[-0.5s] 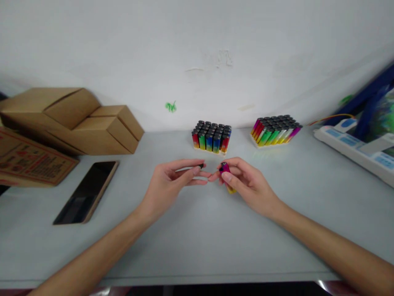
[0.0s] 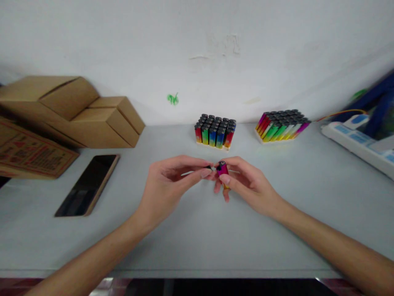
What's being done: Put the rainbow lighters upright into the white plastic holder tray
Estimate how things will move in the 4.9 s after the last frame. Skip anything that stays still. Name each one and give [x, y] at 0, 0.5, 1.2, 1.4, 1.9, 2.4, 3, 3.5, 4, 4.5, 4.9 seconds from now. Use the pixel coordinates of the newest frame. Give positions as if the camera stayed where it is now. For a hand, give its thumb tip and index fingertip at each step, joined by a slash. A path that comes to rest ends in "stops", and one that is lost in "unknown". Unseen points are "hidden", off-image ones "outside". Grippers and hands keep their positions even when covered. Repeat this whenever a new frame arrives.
magenta and yellow lighter: [224, 174] [220, 176] [219, 178] [220, 178] [219, 177] [217, 176] [218, 173] [217, 176] [220, 176] [220, 180] [220, 192]
small black lighter part: [209, 168] [207, 168] [210, 171] [210, 172] [211, 172] [211, 169] [210, 167] [209, 171] [211, 167] [209, 173] [207, 187]
left hand: [212, 171]/[209, 165] [213, 173]/[204, 166] [213, 176]/[208, 171] [214, 176]/[209, 171] [213, 177]/[209, 175] [211, 174]/[210, 171] [212, 173]/[209, 171] [211, 176]/[209, 173] [211, 172]/[209, 166] [211, 179]/[208, 176] [211, 193]/[212, 185]
right hand: [222, 180]/[217, 169] [219, 184]/[215, 172] [217, 186]/[212, 176] [217, 185]/[212, 177] [215, 184]/[212, 177] [214, 183]/[210, 175] [214, 180]/[210, 174] [212, 183]/[207, 182] [214, 179]/[204, 177] [215, 182]/[213, 192] [217, 197]/[220, 208]

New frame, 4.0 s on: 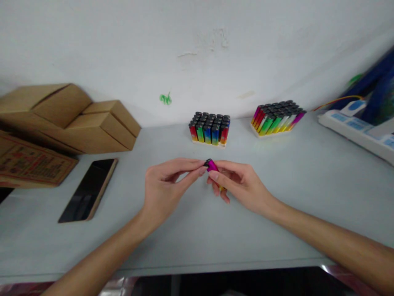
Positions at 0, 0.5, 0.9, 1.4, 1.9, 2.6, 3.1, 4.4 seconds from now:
magenta and yellow lighter: [215, 173] [215, 177] [216, 189] [216, 191] [216, 183] [217, 168] [221, 165] [248, 149]
small black lighter part: [206, 164] [204, 170] [203, 184] [203, 185] [205, 175] hidden hidden hidden
left hand: [205, 170]/[204, 164] [206, 176]/[203, 173] [207, 190]/[208, 182] [209, 189]/[209, 183] [211, 182]/[209, 173] [205, 173]/[212, 166] [205, 178]/[216, 158] [206, 143]/[193, 108]
right hand: [209, 176]/[199, 175] [210, 179]/[210, 188] [212, 194]/[217, 204] [212, 199]/[215, 206] [213, 186]/[213, 196] [216, 170]/[210, 178] [214, 171]/[217, 176] [236, 148]/[247, 162]

